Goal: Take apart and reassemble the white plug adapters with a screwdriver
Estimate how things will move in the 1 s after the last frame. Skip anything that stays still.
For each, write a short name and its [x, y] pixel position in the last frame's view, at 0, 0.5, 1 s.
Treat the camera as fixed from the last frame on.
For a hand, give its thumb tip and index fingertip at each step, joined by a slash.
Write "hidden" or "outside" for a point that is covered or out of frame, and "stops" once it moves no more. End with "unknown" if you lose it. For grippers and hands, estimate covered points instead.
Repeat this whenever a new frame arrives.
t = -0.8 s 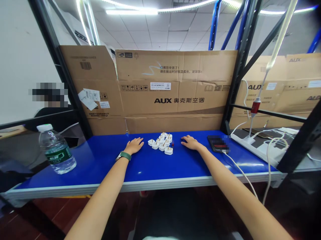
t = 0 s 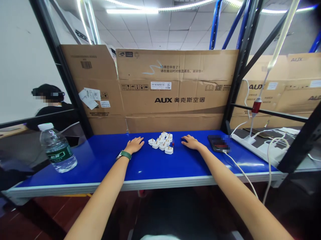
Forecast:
left hand: [144, 141]/[144, 138] [148, 144]/[153, 138] [152, 146]/[152, 141]
right hand: [182, 142]/[182, 138] [179, 143]/[172, 143] [181, 143]/[175, 144]

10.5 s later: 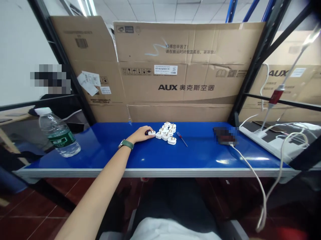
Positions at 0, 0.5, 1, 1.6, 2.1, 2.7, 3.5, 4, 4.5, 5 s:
small red and blue screwdriver: [181, 138] [184, 138] [186, 137] [170, 129] [169, 130] [168, 131] [170, 130] stops
white plug adapter: [151, 134] [153, 139] [160, 142] [166, 144] stops
left hand: [155, 136]/[153, 133] [155, 142]/[155, 137] [160, 148]/[162, 140] [166, 150]/[170, 142] [165, 152]/[167, 143] [165, 151]/[168, 142] stops

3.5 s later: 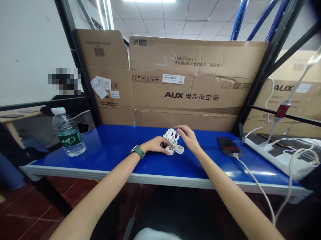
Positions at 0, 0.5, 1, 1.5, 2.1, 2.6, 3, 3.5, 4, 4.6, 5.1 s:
small red and blue screwdriver: [176, 137] [176, 138] [176, 138] [176, 137] [175, 136] [175, 136] [176, 136] [176, 136] [176, 136] [184, 133] [178, 139]
white plug adapter: [170, 150] [168, 149] [168, 150] [168, 150] [168, 150] [168, 149] [168, 150] [168, 149] [168, 149] [167, 147] [168, 143]
left hand: [170, 156]/[173, 148] [169, 155]/[171, 147] [169, 155]/[171, 147] [169, 155]/[171, 148] [168, 156]/[170, 148] [169, 155]/[170, 148] [169, 156]/[169, 149] [168, 156]/[169, 149] [168, 155]/[168, 149] [169, 152]/[169, 147] [170, 144]/[168, 148]
right hand: [178, 130]/[175, 129] [178, 131]/[178, 133] [177, 131]/[177, 131] [178, 131]/[175, 131] [177, 131]/[175, 129] [177, 133]/[175, 129] [177, 133]/[175, 129] [178, 132]/[175, 129] [176, 135]/[174, 132] [183, 128]/[180, 129] [170, 144]/[169, 141]

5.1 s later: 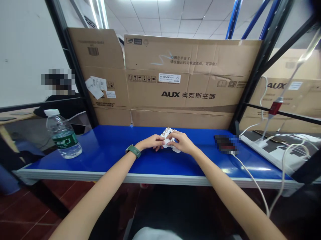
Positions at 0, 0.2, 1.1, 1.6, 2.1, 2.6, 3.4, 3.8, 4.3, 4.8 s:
small red and blue screwdriver: [176, 138] [175, 138] hidden hidden hidden hidden hidden hidden [186, 129] [189, 132]
white plug adapter: [166, 142] [165, 141] [166, 137] [166, 139] [166, 138] [159, 132] [145, 135] stops
white plug adapter cover: hidden hidden [170, 137] [172, 137] [169, 139] [177, 130] [177, 133] [185, 141] stops
left hand: [167, 143]/[165, 147] [164, 134]/[165, 146] [167, 142]/[165, 141] [166, 140]/[167, 138] [167, 145]/[167, 137] [163, 136]/[162, 131] [149, 135]/[144, 136] [161, 139]/[163, 134] [163, 146]/[163, 142] [162, 145]/[165, 140]
right hand: [168, 144]/[166, 141] [169, 141]/[168, 139] [171, 136]/[172, 136] [171, 139]/[169, 137] [168, 142]/[167, 138] [177, 133]/[176, 128] [176, 134]/[177, 137] [182, 126]/[179, 131] [186, 124]/[182, 125] [192, 120]/[190, 124]

